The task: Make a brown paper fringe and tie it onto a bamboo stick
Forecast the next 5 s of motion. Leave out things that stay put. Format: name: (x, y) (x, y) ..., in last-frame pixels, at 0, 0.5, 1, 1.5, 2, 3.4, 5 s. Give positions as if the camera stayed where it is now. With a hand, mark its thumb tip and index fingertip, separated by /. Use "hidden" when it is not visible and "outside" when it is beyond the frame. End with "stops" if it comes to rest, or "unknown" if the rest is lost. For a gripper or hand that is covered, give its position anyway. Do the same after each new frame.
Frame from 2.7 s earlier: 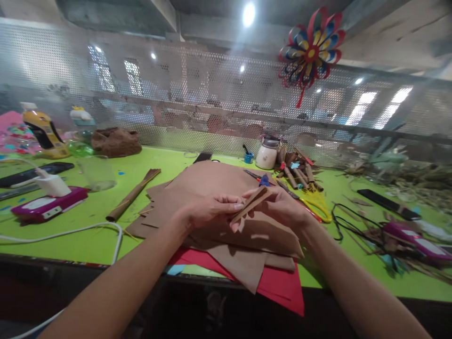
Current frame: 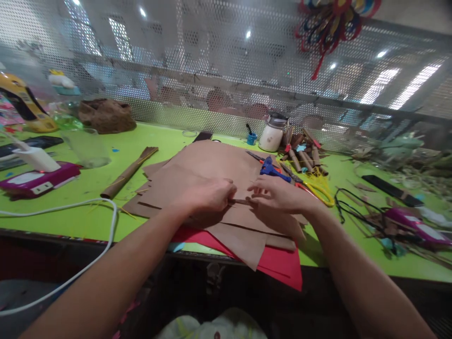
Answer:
folded brown paper strip: (240, 201) (238, 195) (236, 192) (241, 189) (244, 191) (249, 183) (251, 184)
left hand: (230, 202)/(230, 205) (234, 193)/(233, 202) (243, 191)/(235, 203) (244, 192)/(241, 199) (243, 194)/(237, 202) (245, 186)/(242, 191) unknown
right hand: (255, 199)/(251, 194) (249, 202)/(248, 204) (245, 201)/(246, 205) (245, 190)/(245, 195) (252, 192)/(250, 196) (259, 177)/(261, 181) (258, 171)/(260, 179)

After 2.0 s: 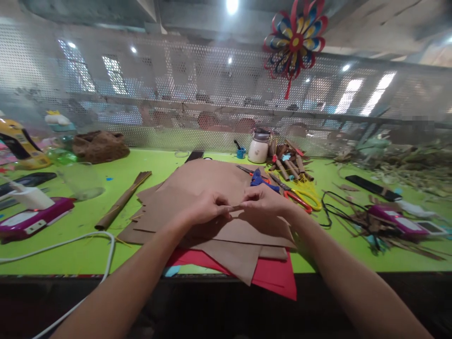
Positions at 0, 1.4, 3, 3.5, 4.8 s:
folded brown paper strip: (237, 207) (239, 199) (241, 200) (232, 197) (210, 177)
left hand: (235, 210)/(231, 218) (235, 202)/(234, 208) unknown
right hand: (243, 207)/(243, 211) (247, 193)/(250, 196) (245, 187)/(249, 194) (241, 195)/(240, 199) unknown

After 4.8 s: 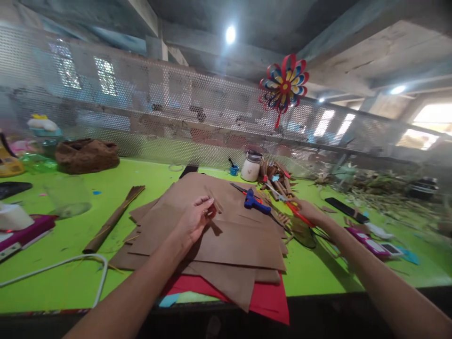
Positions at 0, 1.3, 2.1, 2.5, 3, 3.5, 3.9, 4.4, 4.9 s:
left hand: (216, 201)/(211, 201) (210, 193)/(210, 191) (211, 196)/(211, 195) (213, 196)/(212, 195) (210, 192)/(210, 191) (210, 191)/(208, 194) (209, 192)/(209, 195) (210, 192)/(208, 196) (212, 195)/(212, 197)

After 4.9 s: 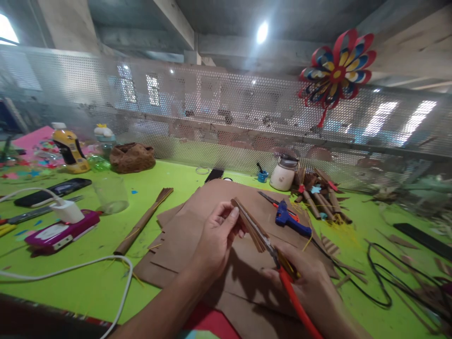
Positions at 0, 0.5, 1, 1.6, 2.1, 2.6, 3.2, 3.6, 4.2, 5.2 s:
folded brown paper strip: (249, 224) (253, 229) (253, 229) (254, 232) (245, 220) (236, 227) (234, 244) (238, 230) (235, 245) (232, 247)
scissors with red and yellow handles: (280, 264) (286, 266) (289, 267) (290, 269) (295, 244) (304, 250) (341, 287) (341, 287) (341, 287) (308, 254)
left hand: (240, 210)/(240, 213) (244, 215)/(246, 219) (244, 216)/(247, 217) (245, 216)/(248, 219) (242, 213)/(240, 218) (240, 220)/(236, 215) (243, 220)/(246, 222) (249, 219)/(249, 215) (254, 228)/(250, 227) (253, 231)/(252, 232)
right hand: (268, 270)/(267, 248) (270, 269)/(269, 248) (271, 271)/(270, 252) (271, 273)/(271, 253) (285, 248)/(286, 233) (298, 249)/(292, 233) (279, 248)/(272, 239) (297, 240)/(291, 236) (283, 239)/(286, 240) (301, 232)/(302, 234)

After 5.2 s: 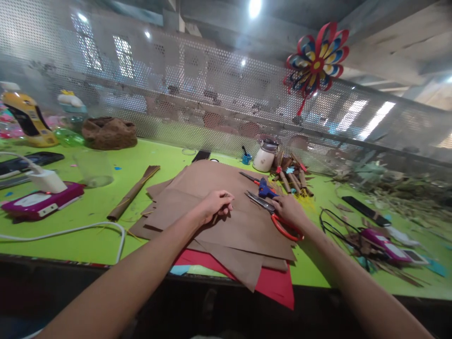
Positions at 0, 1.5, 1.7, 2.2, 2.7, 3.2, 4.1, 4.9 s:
folded brown paper strip: (217, 213) (210, 205) hidden hidden hidden hidden (228, 199) (229, 201)
scissors with red and yellow handles: (275, 213) (293, 209) stops
small brown paper square: hidden (247, 209) (245, 211) (245, 208) (249, 209) (243, 215) (244, 218) (247, 218)
left hand: (235, 200)/(233, 200) (232, 182)/(231, 186) (240, 194)/(234, 198) (239, 191)/(235, 192) (240, 193)/(241, 193) (244, 194)/(237, 204) (247, 201)/(242, 211) (245, 201)/(242, 211)
right hand: (273, 202)/(274, 205) (248, 198)/(248, 201) (249, 197)/(248, 199) (253, 196)/(251, 196) (256, 196)/(256, 193) (253, 204)/(250, 203) (251, 203)/(249, 201) (250, 199)/(251, 203)

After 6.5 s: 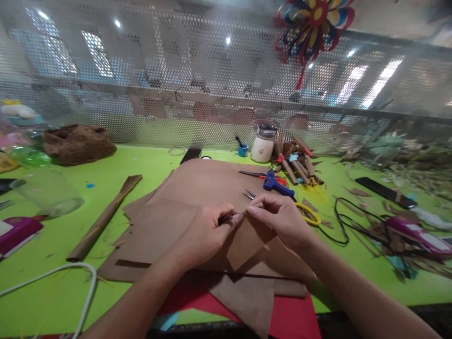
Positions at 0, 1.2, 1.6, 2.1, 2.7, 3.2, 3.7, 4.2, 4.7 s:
small brown paper square: (249, 241) (250, 245) (246, 240) (250, 231) (251, 234) (250, 244) (252, 245) (250, 236) (245, 243)
left hand: (244, 217)/(239, 230) (246, 219)/(242, 232) (242, 218)/(233, 231) (238, 214)/(231, 226) (242, 215)/(238, 223) (243, 222)/(240, 232) (242, 220)/(235, 234) (238, 218)/(237, 226) (242, 220)/(237, 225)
right hand: (250, 211)/(251, 216) (246, 217)/(249, 220) (246, 214)/(247, 216) (254, 203)/(257, 208) (253, 206)/(257, 211) (249, 221)/(245, 225) (250, 219)/(251, 227) (252, 215)/(254, 222) (247, 221)/(250, 225)

